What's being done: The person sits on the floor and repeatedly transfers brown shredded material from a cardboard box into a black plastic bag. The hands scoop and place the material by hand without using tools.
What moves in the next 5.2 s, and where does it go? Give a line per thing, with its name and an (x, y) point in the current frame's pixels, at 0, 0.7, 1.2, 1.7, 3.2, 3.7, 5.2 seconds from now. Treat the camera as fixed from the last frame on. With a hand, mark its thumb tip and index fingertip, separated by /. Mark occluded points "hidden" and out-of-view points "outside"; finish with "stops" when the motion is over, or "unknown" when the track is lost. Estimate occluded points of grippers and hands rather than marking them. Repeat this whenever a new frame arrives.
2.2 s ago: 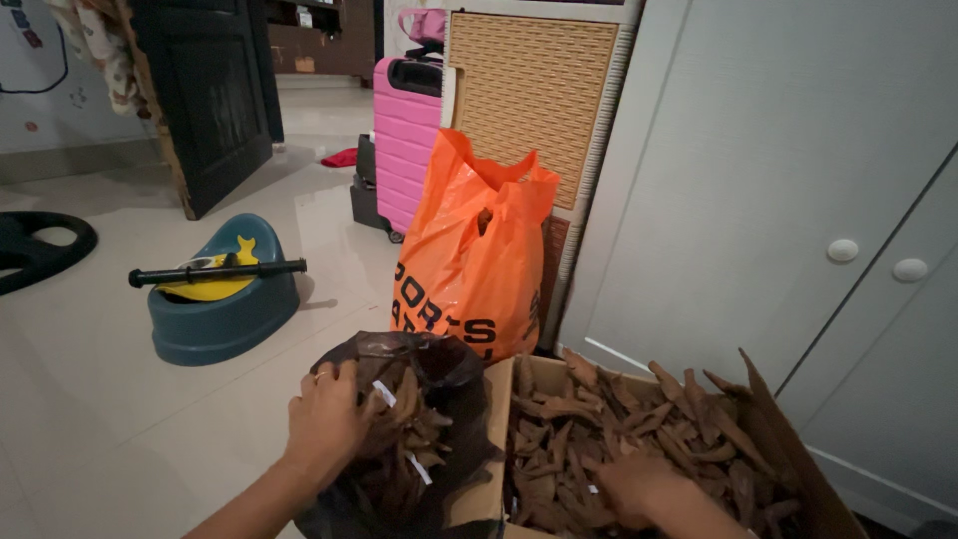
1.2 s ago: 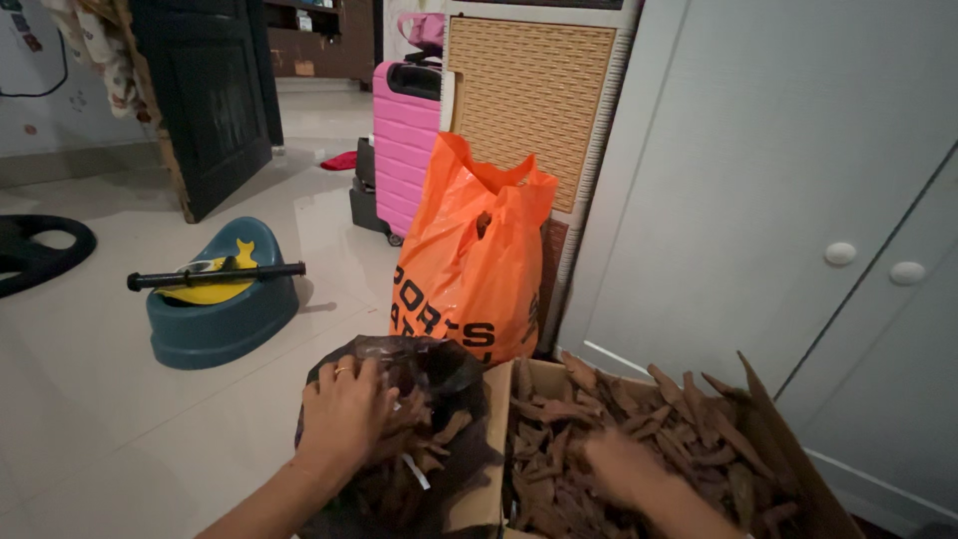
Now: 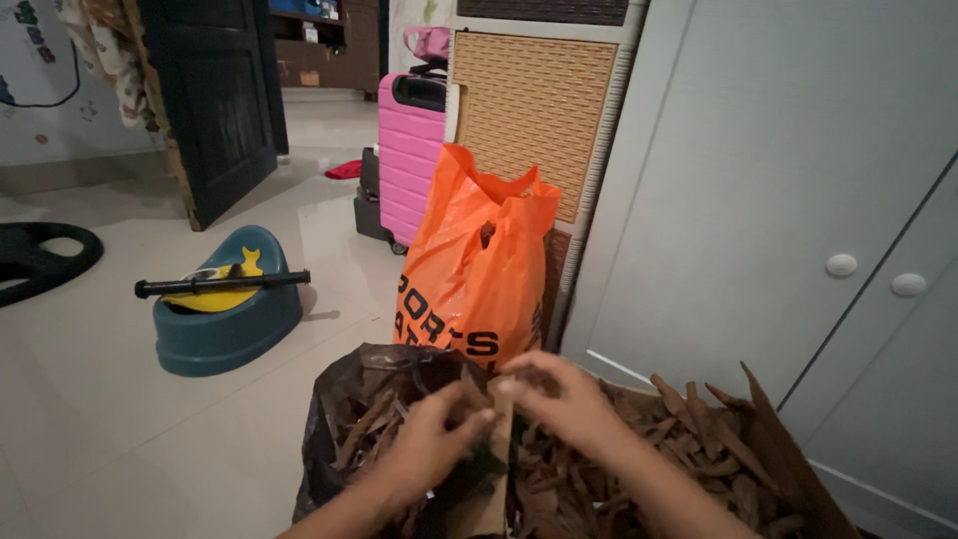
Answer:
left hand: (489, 416)/(478, 407) (421, 409)/(396, 378) (505, 423)/(497, 400) (413, 404)/(379, 367) (411, 427)/(406, 393) (501, 469)/(492, 403) (442, 430)/(438, 408)
right hand: (505, 388)/(504, 374) (607, 438)/(625, 417) (488, 387)/(489, 380) (601, 491)/(607, 490) (620, 490)/(635, 477) (582, 428)/(585, 412) (531, 414)/(540, 417)

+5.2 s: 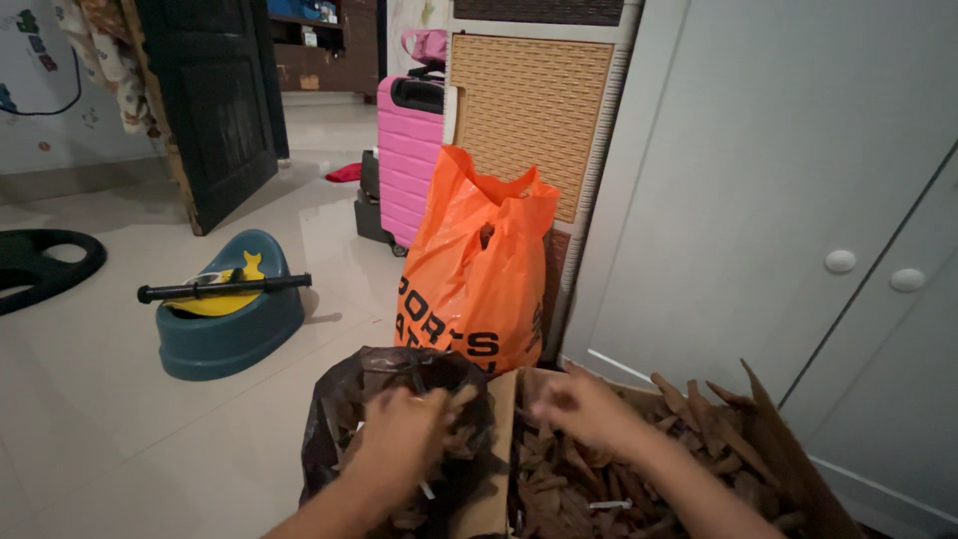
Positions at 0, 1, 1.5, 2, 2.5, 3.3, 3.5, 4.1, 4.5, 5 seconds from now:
left hand: (443, 432)/(439, 410) (430, 422)/(440, 389) (425, 422)/(416, 374) (474, 416)/(466, 376) (394, 430)/(383, 389) (418, 421)/(424, 401) (403, 432)/(399, 393) (473, 440)/(464, 393) (412, 433)/(406, 384) (450, 450)/(451, 384)
right hand: (532, 414)/(541, 418) (508, 397)/(508, 406) (540, 448)/(537, 435) (490, 367)/(493, 389) (580, 460)/(576, 450) (512, 407)/(522, 414) (548, 456)/(553, 457) (478, 396)/(478, 401) (581, 450)/(576, 446) (557, 443)/(566, 421)

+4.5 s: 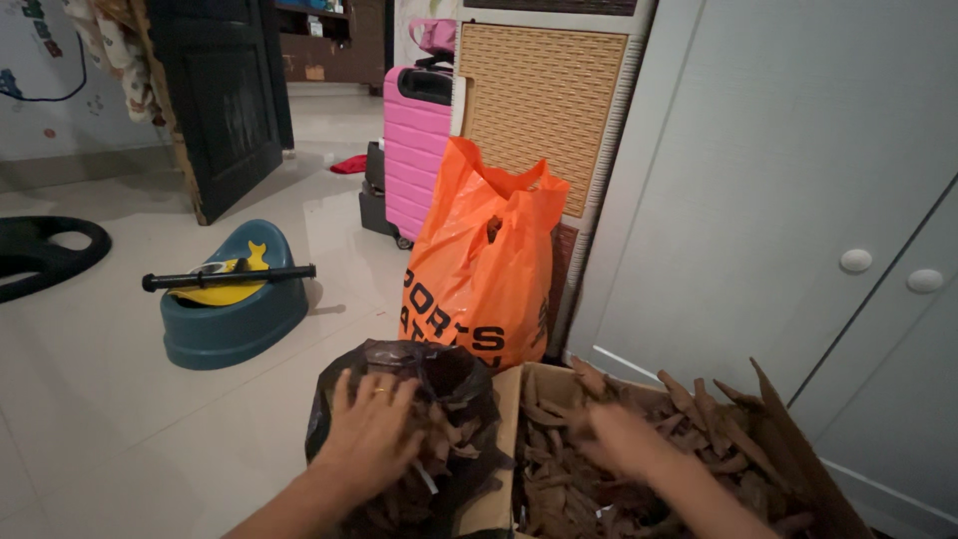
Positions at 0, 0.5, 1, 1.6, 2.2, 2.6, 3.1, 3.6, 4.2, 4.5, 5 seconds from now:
left hand: (422, 425)/(416, 376) (459, 442)/(461, 377) (415, 427)/(426, 388) (405, 425)/(432, 372) (417, 431)/(433, 374) (421, 423)/(427, 379) (433, 469)/(437, 447) (396, 397)/(389, 385) (421, 343)/(431, 357) (424, 392)/(433, 367) (409, 395)/(422, 363)
right hand: (588, 446)/(584, 442) (566, 439)/(575, 417) (542, 430)/(544, 428) (579, 455)/(582, 454) (544, 458)/(539, 462) (570, 454)/(574, 454) (578, 495)/(562, 489) (580, 463)/(583, 464) (470, 455)/(440, 452) (511, 428)/(491, 378) (575, 473)/(553, 437)

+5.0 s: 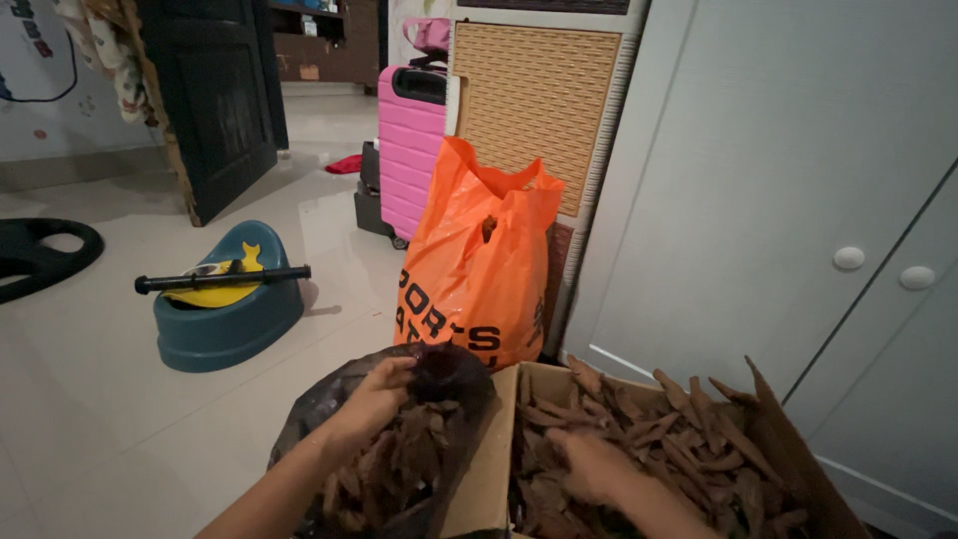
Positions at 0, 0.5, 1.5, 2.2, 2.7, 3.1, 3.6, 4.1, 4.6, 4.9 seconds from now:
left hand: (401, 397)/(414, 364) (388, 401)/(411, 361) (389, 402)/(405, 377) (391, 367)/(406, 365) (391, 370)/(407, 371) (406, 376)/(411, 379) (383, 415)/(375, 403) (413, 405)/(416, 392) (518, 426)/(519, 413) (569, 424)/(567, 407)
right hand: (568, 474)/(546, 438) (563, 485)/(558, 471) (537, 495)/(540, 484) (456, 416)/(455, 399) (557, 469)/(537, 460) (531, 392)/(520, 384) (531, 432)/(516, 437) (562, 440)/(549, 438) (693, 441)/(688, 383) (728, 428)/(711, 405)

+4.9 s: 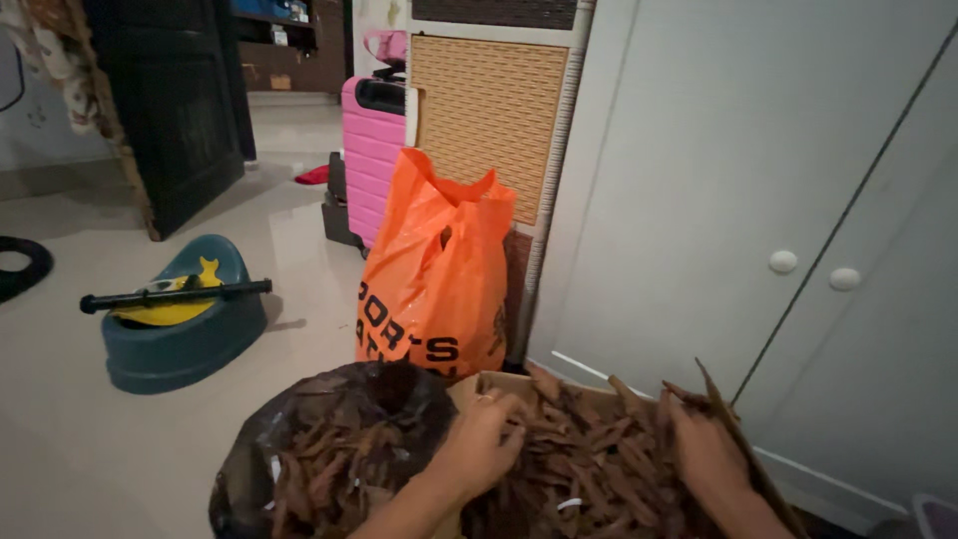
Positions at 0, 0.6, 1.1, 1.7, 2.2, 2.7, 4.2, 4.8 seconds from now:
left hand: (521, 435)/(520, 417) (510, 406)/(487, 367) (403, 425)/(393, 378) (585, 392)/(567, 369) (360, 407)/(331, 382) (412, 402)/(409, 376) (360, 427)/(347, 384) (430, 422)/(429, 394)
right hand: (688, 433)/(673, 410) (606, 371)/(604, 355) (698, 392)/(686, 379) (595, 358)/(591, 356) (652, 387)/(641, 367) (409, 384)/(409, 365) (576, 432)/(573, 420) (572, 463)/(595, 452)

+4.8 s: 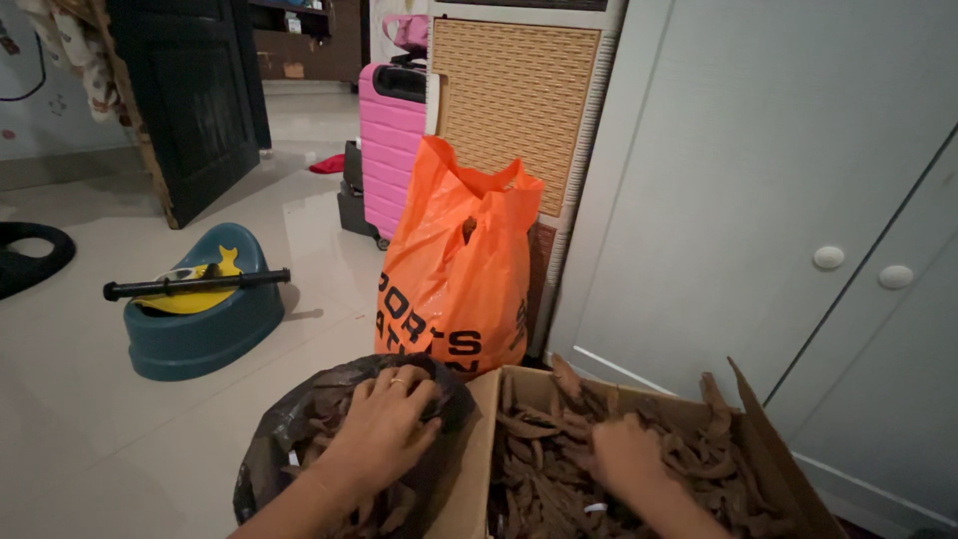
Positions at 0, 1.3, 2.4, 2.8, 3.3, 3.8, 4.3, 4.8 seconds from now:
black plastic bag: (352, 449) (352, 449) (333, 461) (350, 464) (358, 454) (338, 455) (313, 417) (342, 441)
left hand: (438, 426)/(437, 396) (413, 424)/(419, 377) (341, 425)/(338, 418) (374, 418)/(355, 414) (329, 504)/(327, 511) (259, 456)/(261, 412) (238, 356)/(227, 335) (277, 413)/(263, 412)
right hand: (582, 468)/(606, 456) (544, 475)/(548, 477) (422, 437)/(406, 415) (454, 411)/(440, 388) (438, 328)/(435, 342) (468, 326)/(461, 336) (471, 304)/(464, 308) (476, 309)/(473, 312)

